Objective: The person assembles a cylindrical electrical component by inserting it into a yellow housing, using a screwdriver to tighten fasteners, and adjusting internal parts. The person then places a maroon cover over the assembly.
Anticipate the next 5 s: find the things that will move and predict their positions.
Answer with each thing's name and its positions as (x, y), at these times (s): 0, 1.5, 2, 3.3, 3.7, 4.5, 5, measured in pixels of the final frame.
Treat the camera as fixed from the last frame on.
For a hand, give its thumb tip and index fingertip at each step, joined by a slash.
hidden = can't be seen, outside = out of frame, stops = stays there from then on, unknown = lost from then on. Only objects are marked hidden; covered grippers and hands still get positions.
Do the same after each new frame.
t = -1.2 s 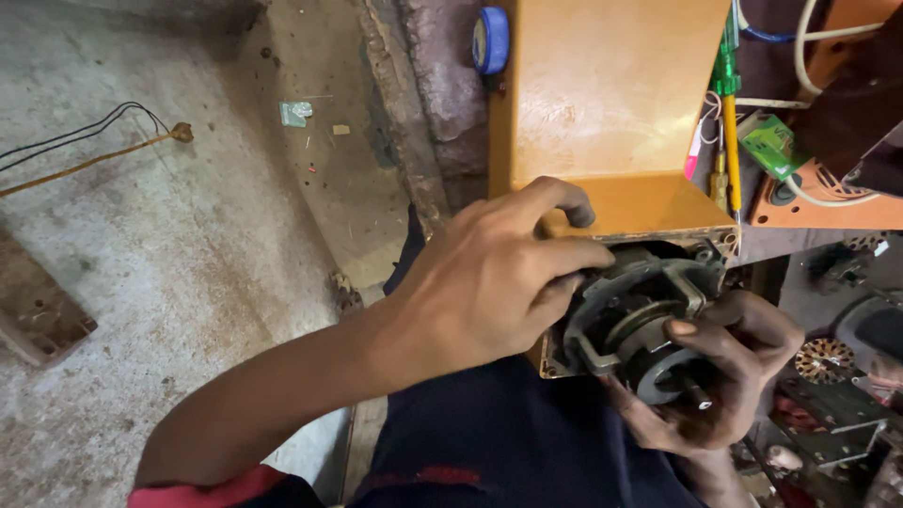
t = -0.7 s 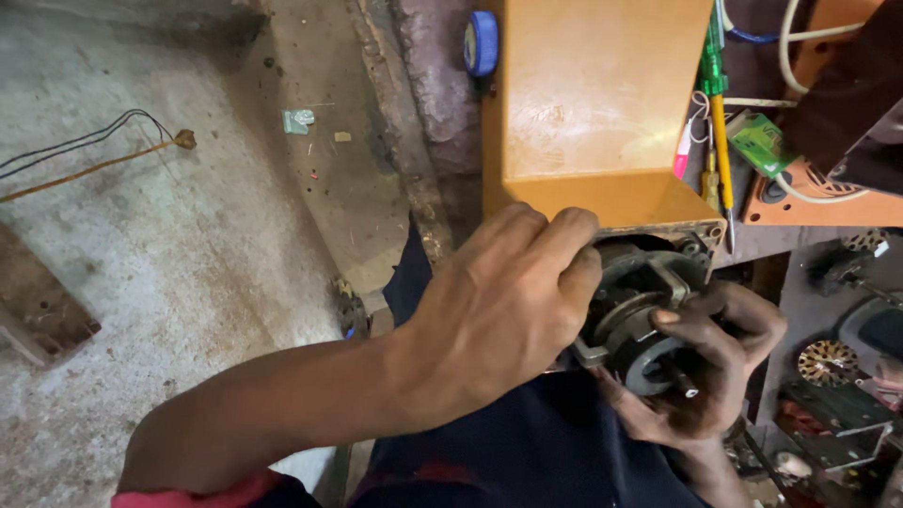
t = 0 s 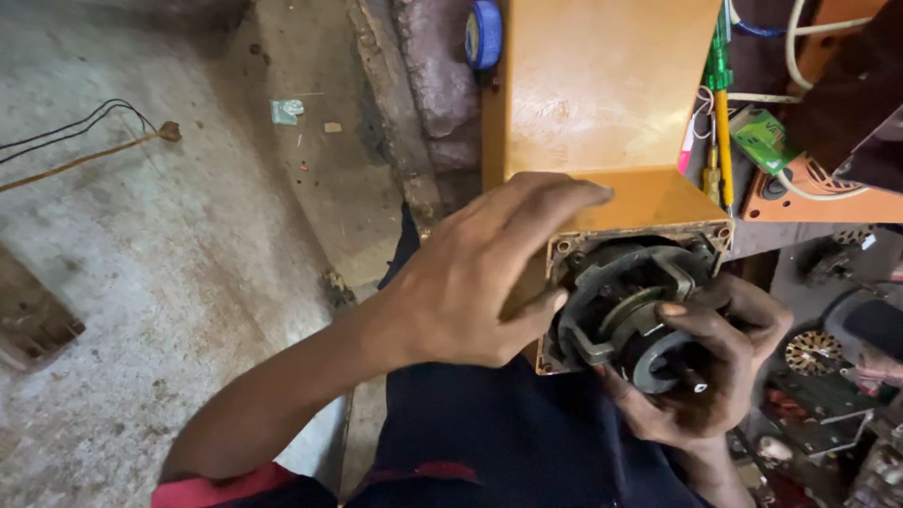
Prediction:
maroon square cover: (851, 102) hidden hidden outside outside (775, 260) (724, 277)
left hand: (553, 295)/(592, 209) (537, 340)/(538, 317) (709, 403)/(771, 414) (656, 468)/(623, 423) (630, 461)/(613, 421) outside outside/(693, 407)
right hand: (599, 352)/(677, 305) (653, 405)/(680, 400) (656, 423)/(682, 419) outside outside outside outside

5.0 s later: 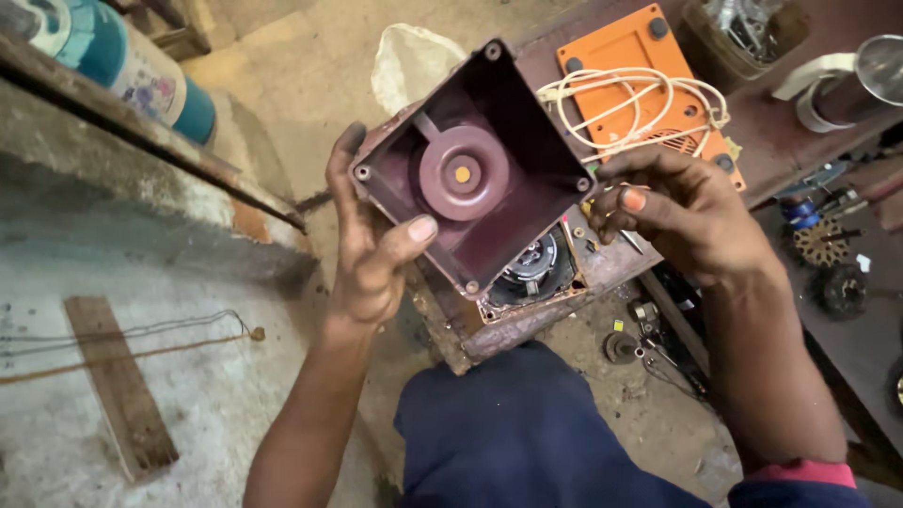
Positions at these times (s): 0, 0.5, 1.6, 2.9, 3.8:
maroon square cover: (470, 169) (471, 166) (552, 251) (488, 232) (480, 225)
left hand: (424, 226)/(359, 123) (480, 228)/(338, 89) (500, 339)/(460, 194) (484, 329)/(421, 216) (489, 317)/(427, 206)
right hand: (629, 196)/(607, 167) (654, 161)/(647, 127) (585, 316)/(599, 201) (534, 307)/(489, 184) (531, 276)/(480, 172)

